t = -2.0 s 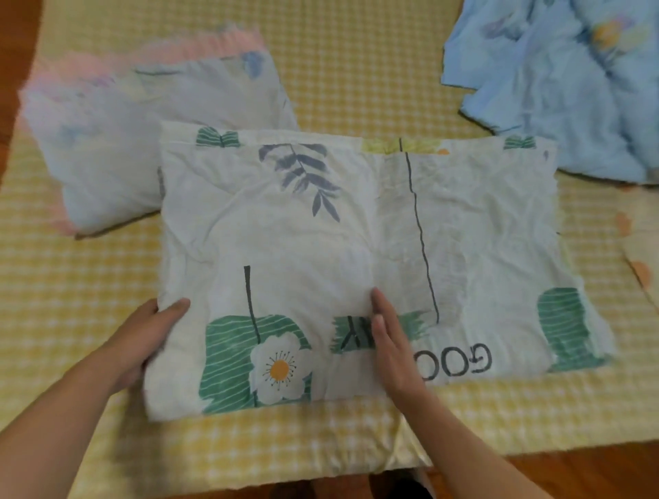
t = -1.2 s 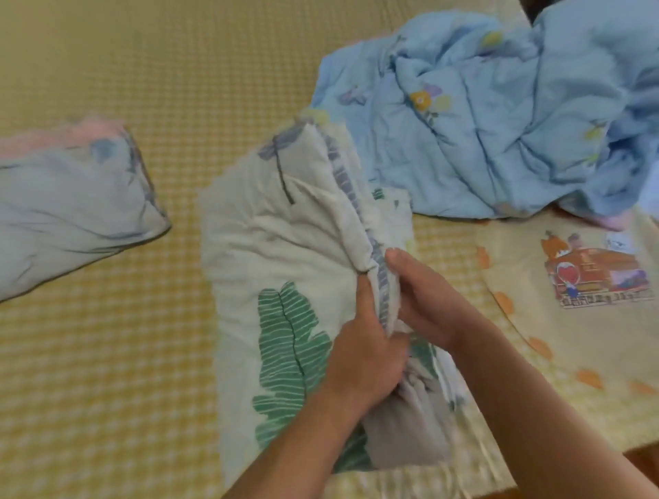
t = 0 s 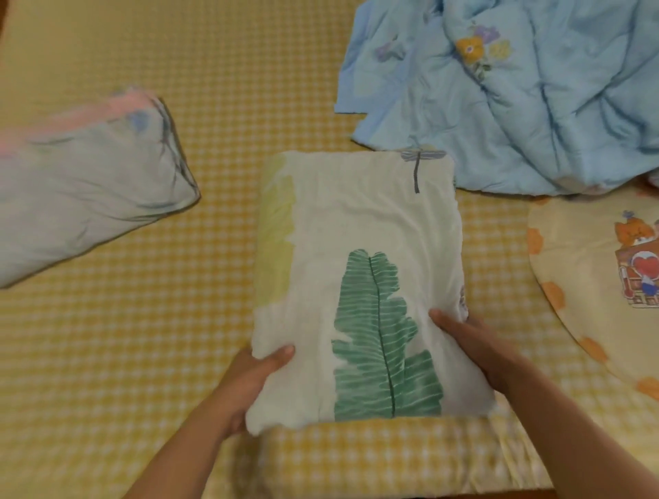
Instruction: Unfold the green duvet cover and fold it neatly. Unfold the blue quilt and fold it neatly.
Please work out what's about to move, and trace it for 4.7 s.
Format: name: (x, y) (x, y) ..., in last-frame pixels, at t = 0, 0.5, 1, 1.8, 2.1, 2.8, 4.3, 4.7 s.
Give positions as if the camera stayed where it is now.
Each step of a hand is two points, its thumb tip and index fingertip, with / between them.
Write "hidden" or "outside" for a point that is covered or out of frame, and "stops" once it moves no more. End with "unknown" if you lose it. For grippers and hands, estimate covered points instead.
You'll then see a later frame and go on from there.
white duvet cover with green leaf print: (366, 288) (294, 298) (299, 309) (254, 324) (256, 329) (84, 246) (109, 189) (109, 189)
left hand: (299, 349)/(289, 337) (199, 341)/(181, 304) (201, 361)/(185, 327) (53, 387)/(84, 380) (104, 447)/(126, 428) outside outside/(641, 235) outside
right hand: (429, 312)/(430, 308) (293, 389)/(309, 375) (280, 213)/(297, 181) (322, 333)/(328, 336) (337, 372)/(336, 366) outside/(12, 178) outside outside

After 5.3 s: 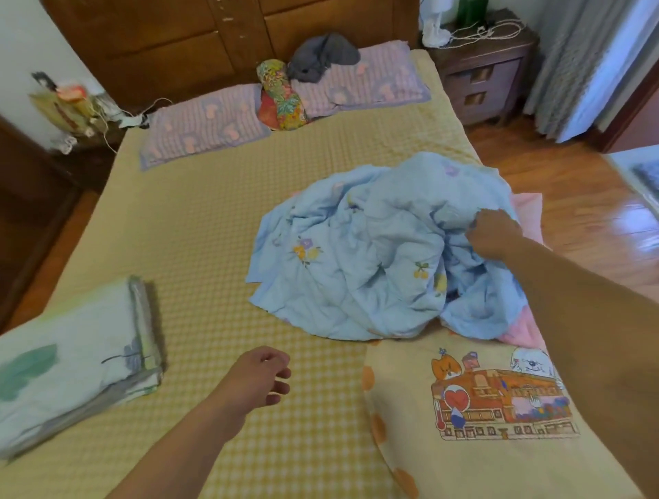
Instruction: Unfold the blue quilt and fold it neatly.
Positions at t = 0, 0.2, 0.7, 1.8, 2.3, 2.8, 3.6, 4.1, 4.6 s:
light blue quilt with flowers: (386, 250) (385, 253) (388, 300) (371, 328) (329, 352) (291, 396) (221, 358) (233, 360) (213, 358)
left hand: (284, 358)/(290, 364) (308, 367)/(312, 371) (334, 464)/(352, 475) (324, 483)/(339, 481) outside/(83, 429) outside outside outside outside
right hand: (470, 233)/(475, 232) (436, 283)/(421, 293) (451, 490)/(443, 496) outside outside/(343, 468) outside unknown

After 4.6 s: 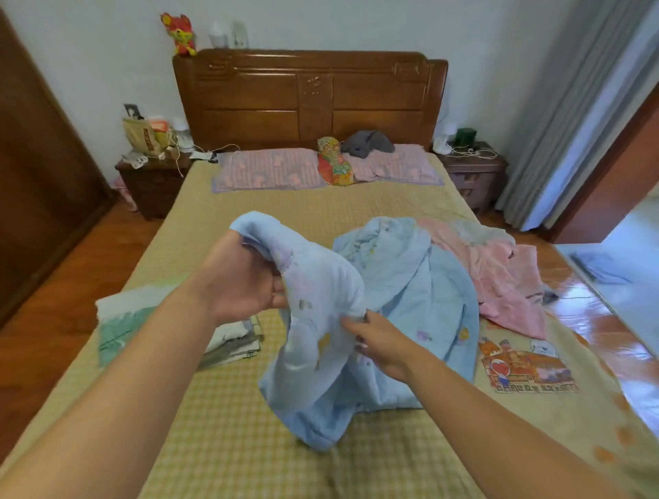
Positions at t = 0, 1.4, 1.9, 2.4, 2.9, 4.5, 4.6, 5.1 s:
light blue quilt with flowers: (360, 303) (401, 194) (403, 328) (436, 349) (476, 330) (477, 375) (505, 344) (514, 367)
left hand: (280, 240)/(301, 252) (251, 108)/(244, 132) (408, 284)/(397, 293) (442, 313)/(488, 315) (358, 274)/(352, 267) (293, 268)/(297, 264) (286, 233)/(291, 218) (484, 486)/(443, 448)
right hand: (337, 316)/(338, 313) outside (436, 306)/(436, 291) (465, 346)/(467, 350) (645, 276)/(632, 280) (580, 228)/(567, 213) (628, 114)/(643, 67) (508, 424)/(481, 421)

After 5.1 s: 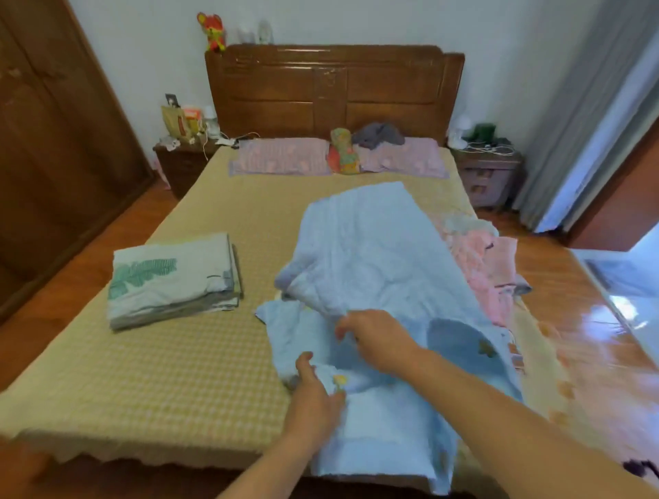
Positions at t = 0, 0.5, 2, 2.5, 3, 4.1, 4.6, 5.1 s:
light blue quilt with flowers: (381, 303) (393, 335) (348, 350) (391, 312) (392, 311) (360, 333) (337, 142) outside
left hand: (338, 391)/(316, 361) (370, 404)/(379, 414) (228, 343)/(203, 323) (311, 435)/(306, 422) (286, 477)/(290, 435) (231, 395)/(250, 353) unknown
right hand: (356, 340)/(339, 338) (405, 446)/(387, 446) (479, 391)/(478, 401) (581, 191)/(558, 190) (563, 183)/(554, 182) (528, 445)/(526, 441) unknown

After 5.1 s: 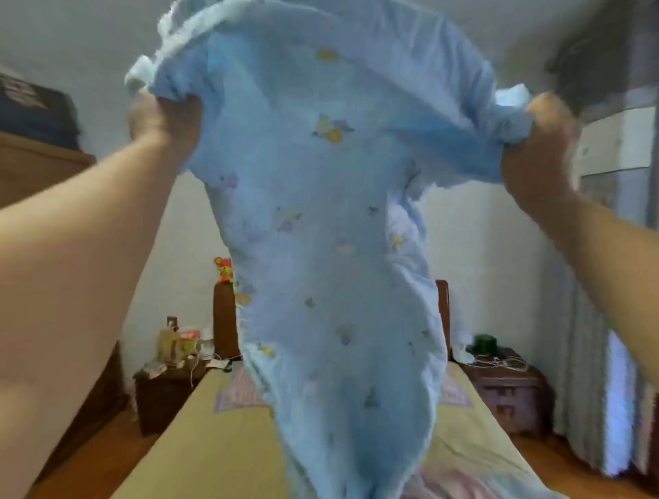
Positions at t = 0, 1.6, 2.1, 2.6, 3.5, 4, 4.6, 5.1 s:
light blue quilt with flowers: (335, 226) outside outside (264, 258) outside hidden hidden hidden

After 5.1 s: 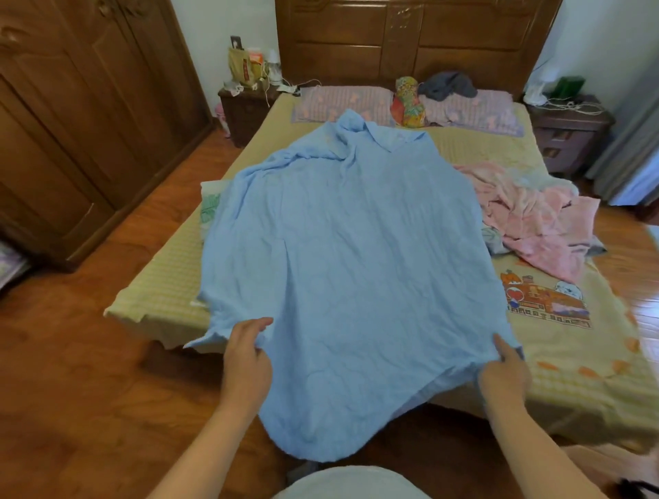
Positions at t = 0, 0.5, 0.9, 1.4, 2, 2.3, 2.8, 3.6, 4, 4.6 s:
light blue quilt with flowers: (350, 268) (299, 220) (287, 222) (297, 252) (273, 222) (270, 228) (273, 231) (340, 261) (370, 281) (359, 242)
left hand: (252, 359)/(270, 323) (303, 343)/(307, 306) (286, 365)/(301, 336) (229, 357)/(243, 333) (276, 340)/(278, 324) (271, 322)/(227, 300) (277, 355)/(290, 341) (296, 334)/(317, 306) (329, 347)/(313, 369) (386, 360)/(377, 353)
right hand: (492, 371)/(495, 338) (306, 346)/(297, 330) (326, 323)/(314, 334) (473, 290)/(488, 299) (292, 340)/(290, 317) (278, 319)/(277, 308) (299, 323)/(303, 333) (485, 339)/(487, 327) (555, 339)/(544, 326) (379, 359)/(363, 328)

